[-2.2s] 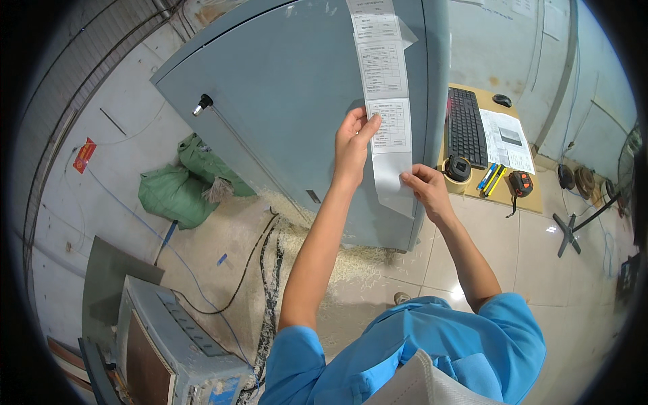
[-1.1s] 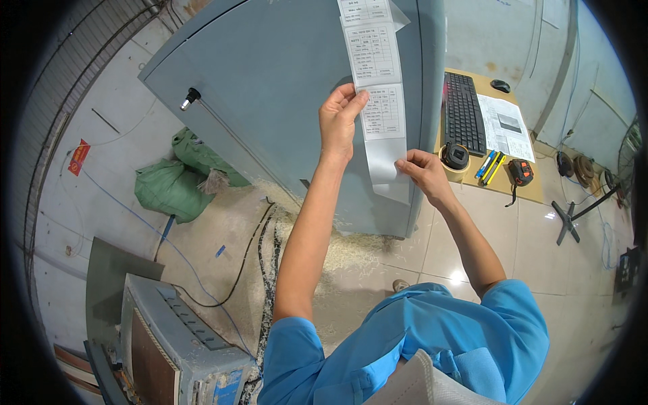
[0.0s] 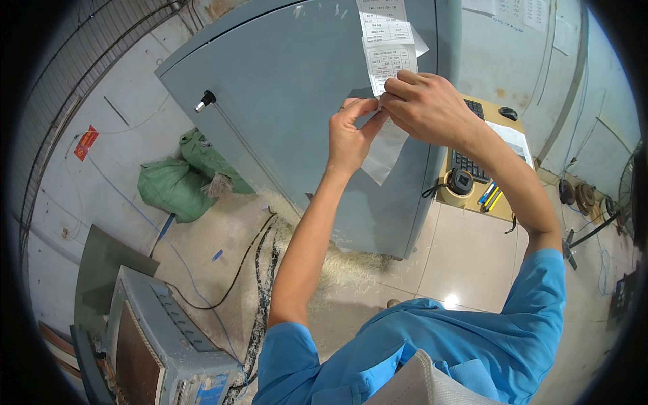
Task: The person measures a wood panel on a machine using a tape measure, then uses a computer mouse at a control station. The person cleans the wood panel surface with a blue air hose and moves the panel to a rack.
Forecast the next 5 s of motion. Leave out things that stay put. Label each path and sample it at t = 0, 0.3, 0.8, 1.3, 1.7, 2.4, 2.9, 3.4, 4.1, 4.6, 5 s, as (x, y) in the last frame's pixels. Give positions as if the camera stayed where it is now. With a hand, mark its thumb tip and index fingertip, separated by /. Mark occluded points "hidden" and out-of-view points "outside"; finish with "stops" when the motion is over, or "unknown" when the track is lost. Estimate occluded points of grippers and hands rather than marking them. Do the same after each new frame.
white printed label: (391, 128) (389, 134) (393, 133) (414, 107) (302, 283) (210, 300) (159, 314) (136, 314) (124, 312) stops
long label backing strip: (393, 66) (392, 71) (388, 81) (380, 167) stops
left hand: (385, 116)/(382, 105) (385, 119)/(384, 107) (384, 119)/(383, 109) (382, 145)/(367, 140) (302, 277)/(318, 275) (228, 306)/(230, 309) (178, 323)/(178, 325) (152, 321)/(150, 322) (135, 314)/(133, 315) stops
right hand: (397, 113)/(395, 106) (395, 118)/(389, 108) (405, 106)/(404, 99) (422, 142)/(418, 132) (317, 273)/(312, 272) (238, 281)/(240, 280) (153, 299)/(153, 296) (144, 344)/(143, 343) (140, 339)/(137, 343) (125, 306)/(128, 306) (129, 311)/(132, 311)

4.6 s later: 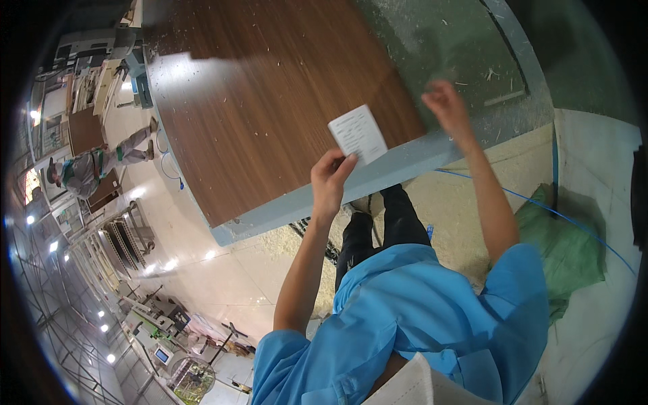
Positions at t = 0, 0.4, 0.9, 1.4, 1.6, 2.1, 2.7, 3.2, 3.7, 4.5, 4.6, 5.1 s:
white printed label: (357, 136) (380, 115) (372, 110) (374, 109) (374, 109) (378, 99) stops
blue air gun with hose: (181, 184) (181, 184) (181, 184) (181, 184) (181, 184) (181, 184) (181, 184) (181, 184) (181, 184) (181, 184) (181, 184) (174, 195)
left hand: (351, 159)/(352, 156) (371, 132)/(373, 131) (372, 123)/(363, 128) (372, 120)/(363, 127) (373, 120)/(364, 127) (365, 135)/(350, 138) (335, 243)/(331, 245) (326, 280)/(335, 280) (236, 271)/(242, 267) (187, 230)/(187, 226) (186, 228)/(186, 225) (180, 225)/(181, 222)
right hand: (432, 88)/(432, 91) (394, 119)/(395, 123) (387, 114)/(394, 117) (387, 114)/(395, 115) (388, 113)/(396, 115) (402, 113)/(416, 103) (374, 103)/(386, 77) (341, 162)/(348, 143) (188, 208)/(188, 197) (187, 196)/(187, 191) (192, 189)/(192, 184) (184, 198)/(185, 192)

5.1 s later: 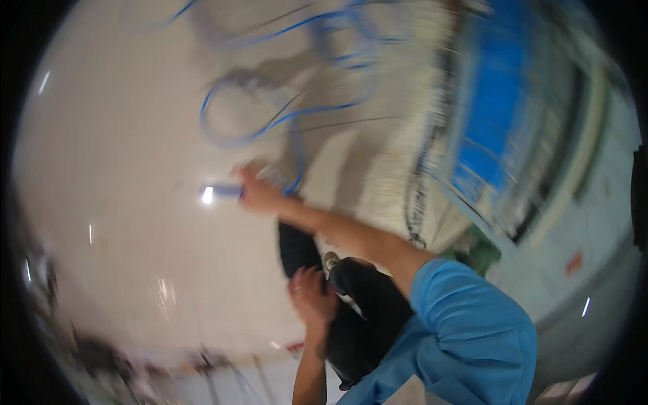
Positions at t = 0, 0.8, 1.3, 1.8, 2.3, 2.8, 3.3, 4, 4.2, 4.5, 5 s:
blue air gun with hose: (227, 191) (517, 257) (520, 248) (539, 232) (570, 188) (582, 172) (598, 118) (597, 81) (597, 62) hidden hidden
left hand: (328, 283)/(321, 274) (515, 208)/(510, 197) (508, 231)/(504, 221) (494, 169)/(482, 160) (531, 68)/(518, 60) (590, 76)/(589, 70) (583, 58)/(584, 49) unknown
right hand: (241, 192)/(239, 173) (504, 248)/(496, 253) (506, 240)/(497, 246) (526, 227)/(516, 223) (554, 184)/(548, 185) (570, 167)/(565, 165) (587, 114)/(584, 114) (586, 79)/(584, 79) (587, 59)/(585, 58) unknown

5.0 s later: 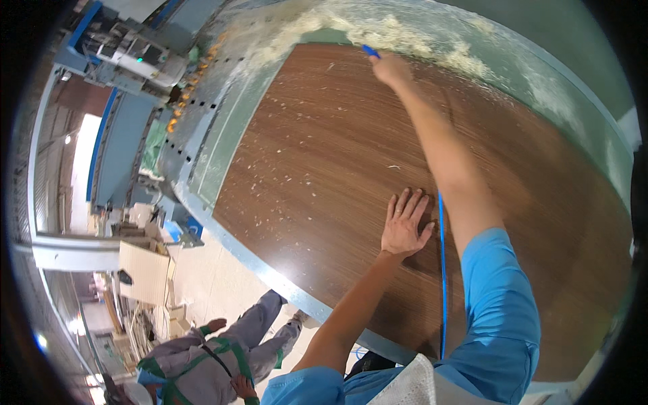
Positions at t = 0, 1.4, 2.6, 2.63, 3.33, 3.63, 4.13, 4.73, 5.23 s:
blue air gun with hose: (371, 53) (470, 123) (505, 365) (496, 374) (607, 184) hidden (578, 164) (414, 64) (549, 106)
left hand: (431, 224)/(424, 195) (434, 218)/(428, 194) (403, 290)/(398, 265) (417, 294)/(416, 269) (534, 270)/(537, 245) (532, 270)/(536, 246) (488, 230)/(488, 204) (465, 225)/(458, 198) (456, 221)/(450, 197)
right hand: (376, 56)/(382, 61) (478, 130)/(478, 146) (519, 376)/(508, 377) (514, 381)/(502, 384) (604, 197)/(604, 193) (629, 238)/(630, 239) (581, 162)/(578, 176) (416, 62)/(415, 77) (552, 113)/(553, 116)

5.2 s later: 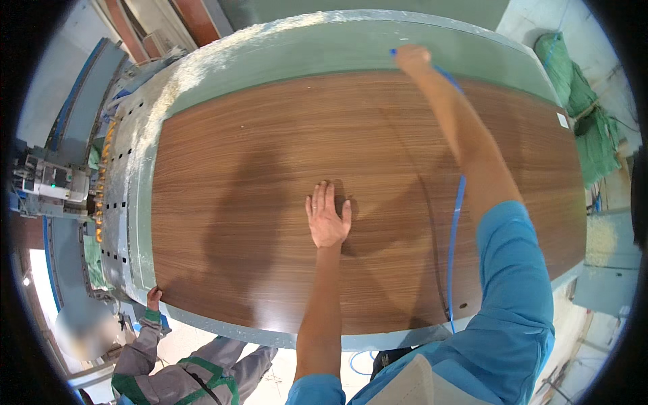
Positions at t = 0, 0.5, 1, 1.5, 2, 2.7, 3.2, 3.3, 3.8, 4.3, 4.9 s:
blue air gun with hose: (395, 53) (469, 113) (553, 232) (585, 276) (550, 288) (490, 319) hidden hidden hidden (482, 347) (482, 347)
left hand: (347, 202)/(330, 185) (343, 199)/(327, 181) (284, 263)/(265, 250) (385, 289)/(367, 275) (523, 293)/(520, 279) (514, 337)/(512, 331) (531, 346)/(528, 345) (538, 343)/(535, 343) (589, 330)/(587, 328) (557, 361)/(554, 363) (569, 358)/(566, 358)
right hand: (400, 57)/(404, 59) (483, 109)/(487, 126) (561, 241)/(565, 245) (588, 286)/(589, 292) (570, 308)/(564, 311) (541, 351)/(537, 348) (580, 364)/(579, 363) unknown

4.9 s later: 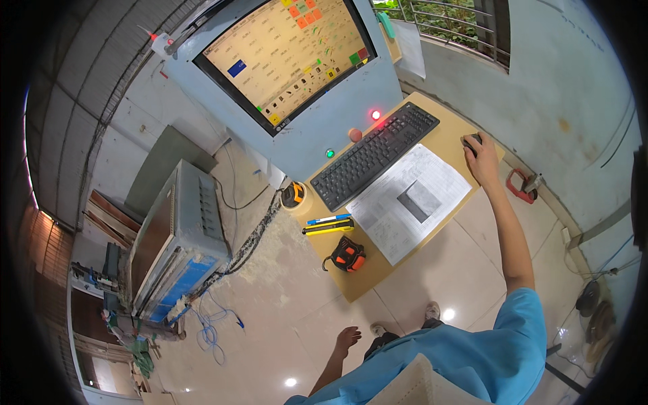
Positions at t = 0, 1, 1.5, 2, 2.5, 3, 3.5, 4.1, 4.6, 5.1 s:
large brown wood panel: (151, 245) (151, 245) (151, 245) (151, 245) (151, 245) (152, 230) (148, 232) (145, 231) (148, 238) (150, 235)
black computer mouse: (471, 144) (501, 142) hidden hidden hidden hidden hidden hidden hidden hidden
left hand: (354, 328)/(357, 329) (339, 317)/(343, 319) (270, 270)/(277, 271) (217, 257)/(222, 256) (181, 233)/(185, 231) (184, 236)/(187, 234) (180, 236)/(183, 236) (174, 226)/(176, 227) (177, 228)/(179, 229) (176, 231)/(178, 233)
right hand: (467, 149)/(467, 137) (513, 139)/(518, 127) (414, 262)/(417, 266) (259, 179)/(263, 181) (186, 186)/(190, 187) (187, 194)/(192, 195) (180, 196)/(183, 200) (184, 194)/(189, 197) (187, 200)/(192, 203) (184, 202)/(188, 205)

